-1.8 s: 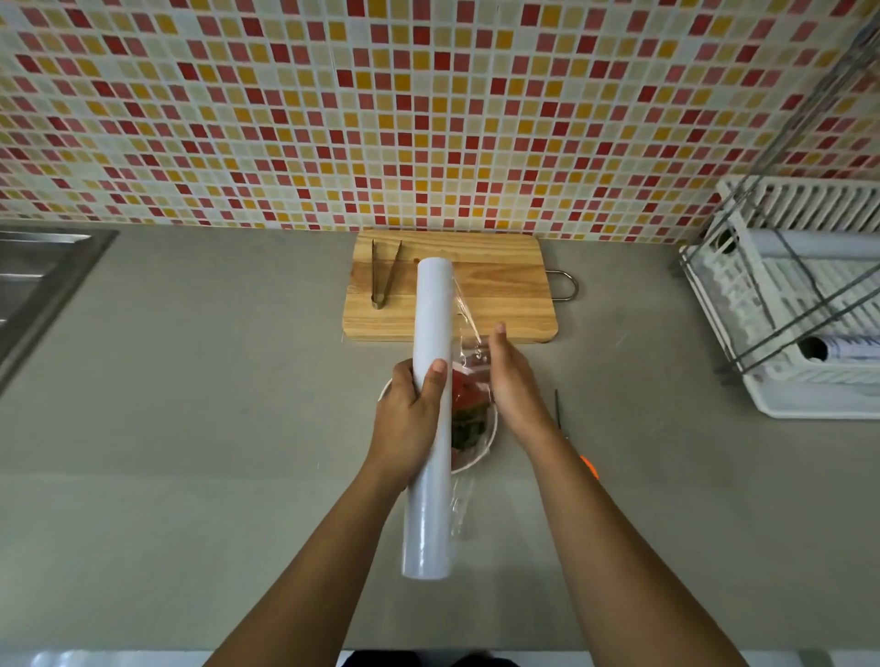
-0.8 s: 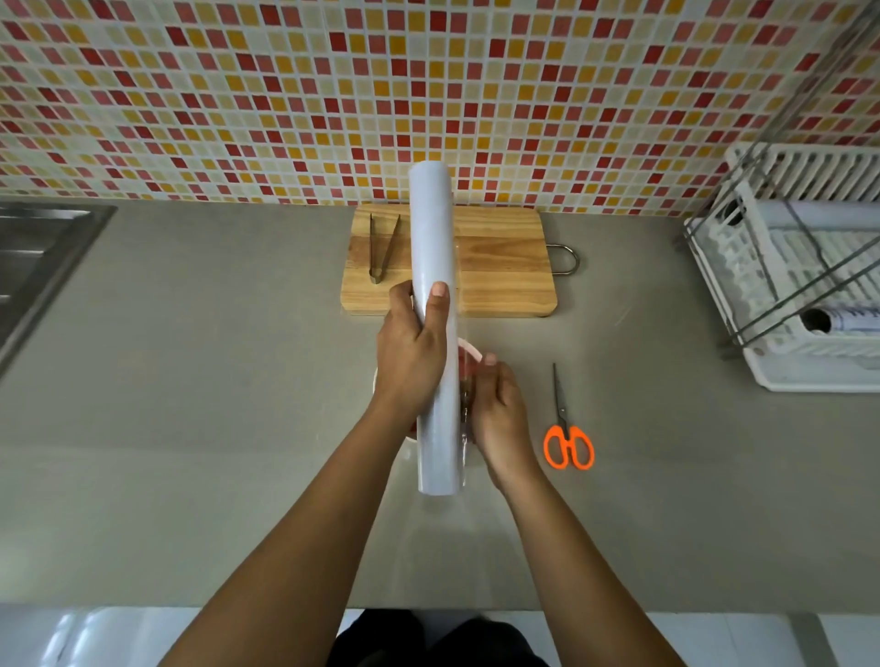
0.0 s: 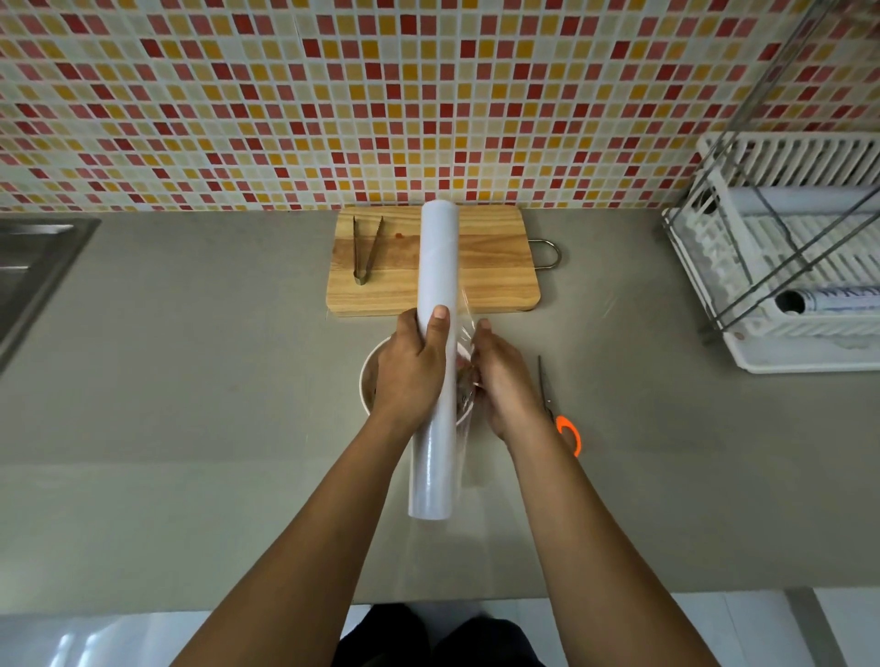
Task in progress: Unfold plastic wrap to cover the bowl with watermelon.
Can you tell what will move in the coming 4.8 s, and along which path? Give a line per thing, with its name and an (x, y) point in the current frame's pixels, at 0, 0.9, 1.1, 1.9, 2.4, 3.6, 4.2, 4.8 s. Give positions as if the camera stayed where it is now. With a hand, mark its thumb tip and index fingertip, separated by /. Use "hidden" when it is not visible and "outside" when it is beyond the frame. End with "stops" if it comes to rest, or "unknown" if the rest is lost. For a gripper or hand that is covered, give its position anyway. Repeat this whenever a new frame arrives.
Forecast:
white roll of plastic wrap: (436, 360) (425, 363) (429, 351) (437, 343) (438, 326) (454, 363) (442, 375) (438, 387)
left hand: (437, 305)/(436, 323) (425, 314)/(408, 321) (431, 308)/(421, 315) (458, 312)/(431, 304) (464, 300)/(427, 286) (469, 327)/(437, 339) (445, 333)/(435, 357) (448, 342)/(425, 357)
right hand: (478, 323)/(457, 355) (502, 328)/(455, 377) (486, 347)/(463, 380) (497, 353)/(491, 381) (498, 356)/(471, 382) (500, 392)/(480, 408) (488, 351)/(472, 361) (484, 344)/(462, 353)

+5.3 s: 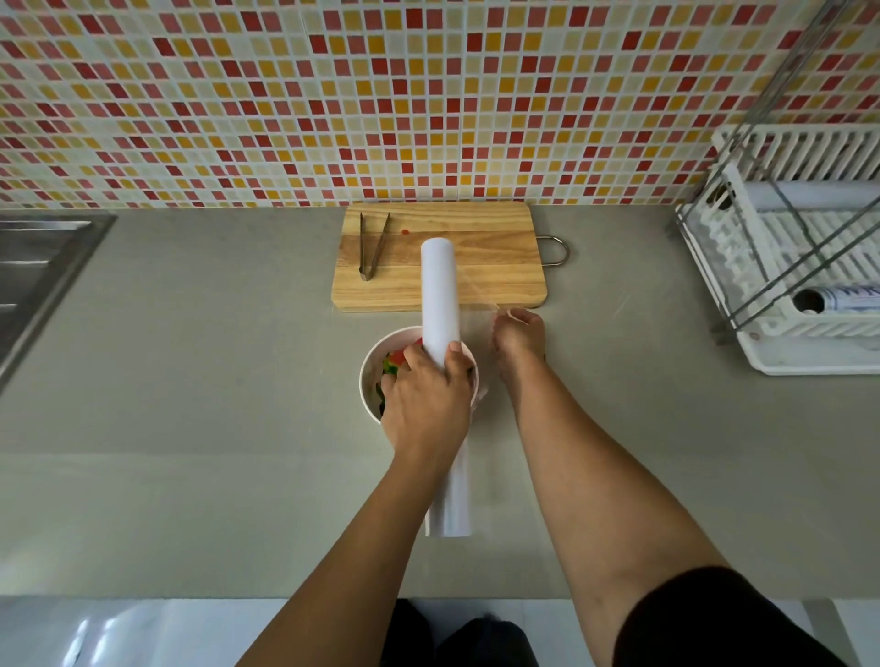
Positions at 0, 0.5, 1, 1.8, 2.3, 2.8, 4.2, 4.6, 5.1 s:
white roll of plastic wrap: (444, 385) (427, 394) (426, 396) (378, 386) (339, 390) (340, 397) (342, 400) (340, 396) (348, 390)
left hand: (448, 340)/(425, 354) (419, 346)/(414, 355) (429, 347)/(410, 355) (376, 338)/(376, 363) (331, 359)/(349, 386) (349, 354)/(347, 371) (337, 359)/(338, 370) (342, 356)/(341, 368) (363, 378)/(358, 399)
right hand: (496, 314)/(508, 312) (496, 316)/(468, 339) (489, 352)/(463, 383) (494, 355)/(479, 372) (500, 358)/(488, 375) (491, 371)/(473, 349) (492, 352)/(479, 360) (471, 340)/(449, 359) (479, 328)/(466, 348)

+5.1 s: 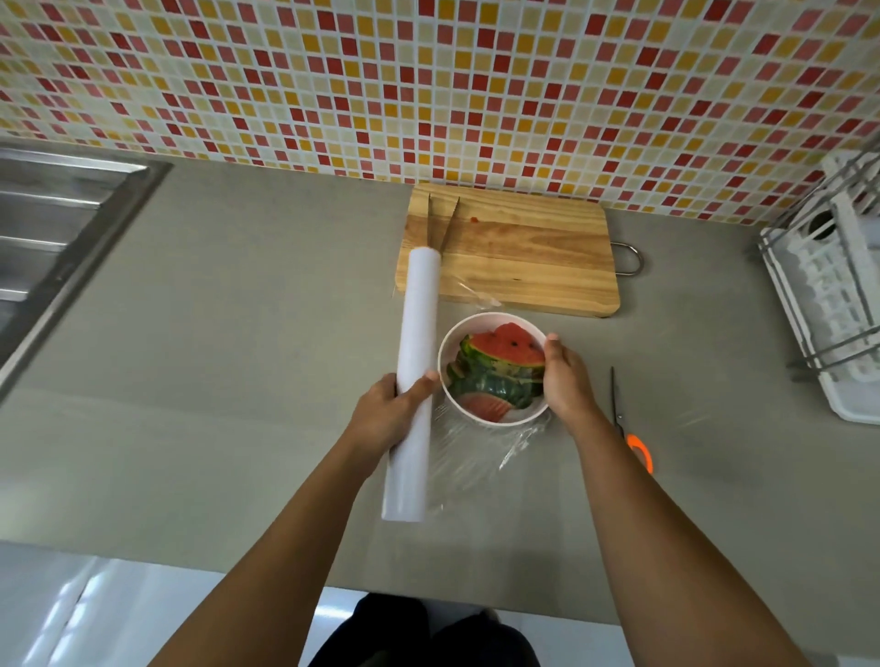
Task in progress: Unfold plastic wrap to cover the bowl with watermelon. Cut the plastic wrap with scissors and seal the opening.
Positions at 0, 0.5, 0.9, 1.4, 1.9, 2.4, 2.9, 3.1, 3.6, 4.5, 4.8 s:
white roll of plastic wrap: (415, 381) (402, 373) stops
orange-handled scissors: (623, 430) (623, 430) (623, 430) (623, 430) (623, 430) (621, 429) (619, 428) (612, 428) (499, 402) (405, 605) (392, 569)
left hand: (436, 371)/(422, 391) (420, 397)/(406, 391) (414, 425)/(402, 411) (409, 441)/(391, 438) (403, 439)/(380, 455) (400, 439)/(384, 443) (399, 442)/(382, 443) (398, 440)/(384, 446) (391, 431)/(386, 447) (382, 428)/(392, 436) (382, 427)/(393, 435)
right hand: (552, 332)/(530, 350) (553, 332)/(529, 351) (553, 334)/(527, 352) (553, 334)/(528, 350) (554, 333)/(532, 350) (591, 324)/(551, 345) (619, 445)/(635, 431) (626, 436)/(640, 433) (476, 431)/(488, 407) (382, 628)/(391, 613) (369, 588)/(376, 587)

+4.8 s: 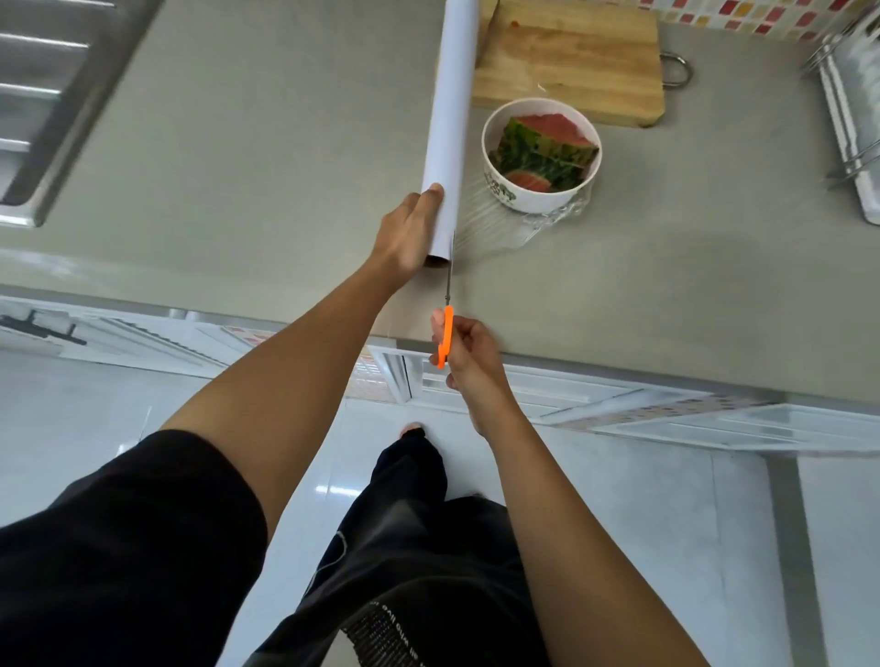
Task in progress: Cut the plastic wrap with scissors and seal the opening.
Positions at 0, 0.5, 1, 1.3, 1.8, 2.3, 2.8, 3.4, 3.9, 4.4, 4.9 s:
white roll of plastic wrap: (451, 127) (449, 122) (449, 121) (450, 119) (451, 117) (451, 130) (452, 129) (443, 136) (438, 144) (426, 159) (416, 158)
orange-handled scissors: (448, 307) (453, 279) (459, 274) (458, 270) (461, 242) (467, 206) (467, 193) (466, 191) (459, 173) (457, 146) (448, 130)
left hand: (436, 187)/(442, 210) (434, 188)/(434, 227) (434, 185)/(429, 223) (432, 186)/(428, 219) (433, 187)/(429, 221) (433, 195)/(431, 231) (414, 173)/(437, 180) (443, 118)/(431, 146) (438, 124)/(426, 150) (426, 136)/(412, 161) (414, 133)/(401, 157)
right hand: (431, 311)/(434, 323) (438, 288)/(444, 293) (442, 281)/(448, 289) (444, 268)/(446, 286) (440, 247)/(449, 257) (450, 204)/(456, 219) (450, 197)/(451, 204) (453, 194)/(455, 205) (441, 169)/(442, 187) (440, 142)/(434, 162) (435, 120)/(432, 148)

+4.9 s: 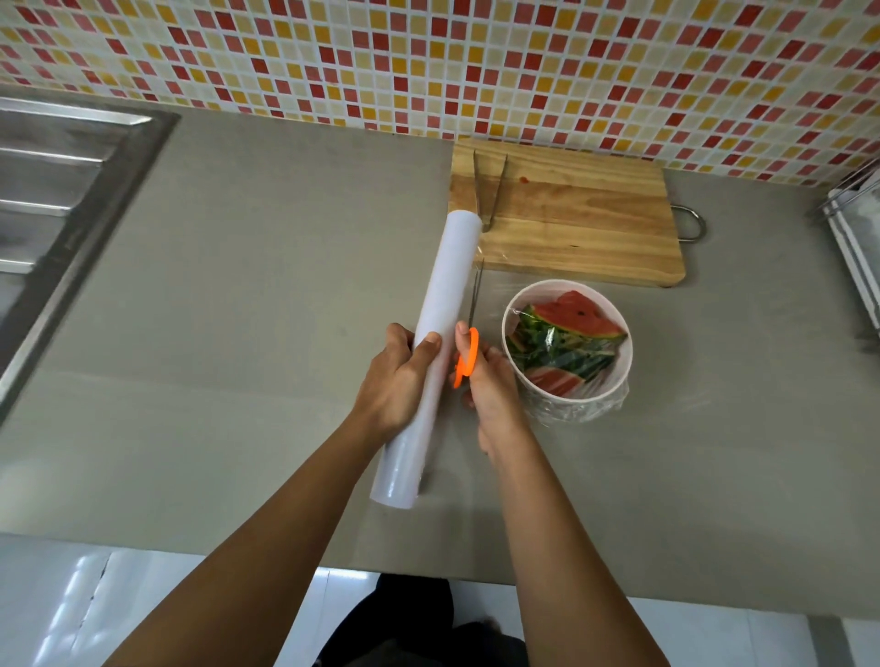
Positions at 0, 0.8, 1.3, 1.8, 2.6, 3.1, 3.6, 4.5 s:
white roll of plastic wrap: (433, 353) (408, 346) (386, 354) (330, 353) stops
orange-handled scissors: (470, 330) (461, 311) (452, 284) (408, 362) (395, 382) stops
white bowl of watermelon: (567, 342) (567, 342) (567, 342) (567, 342) (567, 342) (565, 347) (563, 370) (576, 369)
left hand: (431, 331)/(417, 355) (410, 323)/(390, 345) (385, 331)/(371, 351) (329, 330)/(314, 368) (321, 320)/(290, 313) (486, 305)/(534, 326) (503, 294)/(524, 332) (531, 294)/(515, 333)
right hand: (455, 322)/(453, 352) (451, 298)/(443, 330) (440, 271)/(432, 301) (399, 372)/(412, 374) (437, 327)/(461, 326) (654, 282)/(581, 304) (611, 282)/(582, 321) (634, 295)/(611, 319)

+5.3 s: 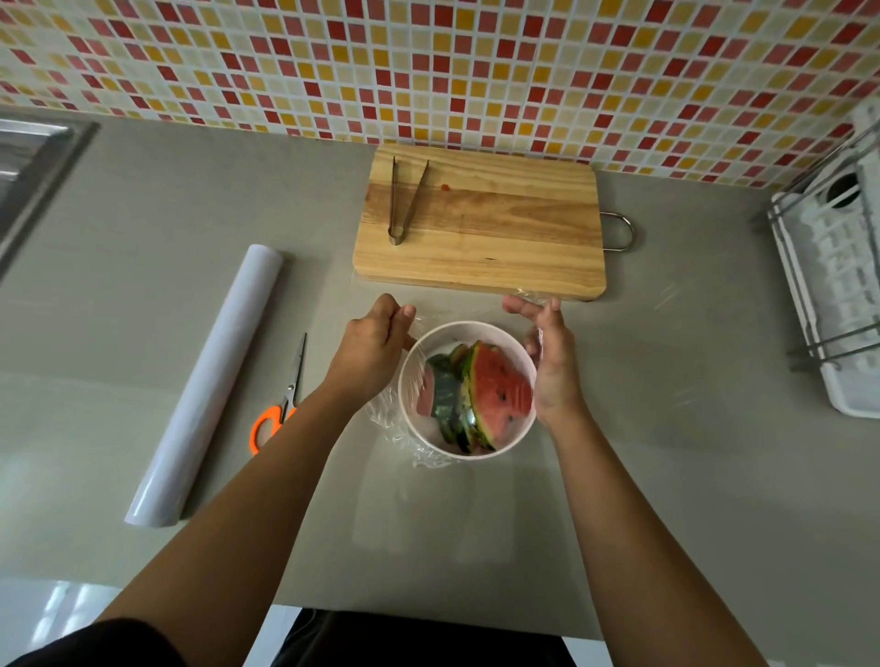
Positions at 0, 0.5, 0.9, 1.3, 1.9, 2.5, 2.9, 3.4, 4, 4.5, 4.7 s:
left hand: (408, 304)/(400, 332) (409, 325)/(409, 355) (417, 349)/(433, 342) (399, 335)/(412, 340) (355, 337)/(362, 361) (374, 356)/(391, 386) (390, 360)/(401, 380) (385, 358)/(395, 368) (382, 370)/(380, 380) (427, 334)/(440, 308) (428, 334)/(440, 312)
right hand: (548, 299)/(501, 302) (564, 310)/(484, 324) (561, 303)/(479, 338) (587, 316)/(525, 341) (549, 353)/(522, 370) (543, 358)/(529, 347) (533, 357)/(527, 352) (645, 366)/(619, 343) (562, 362)/(500, 360) (536, 331)/(494, 305) (536, 313)/(472, 322)

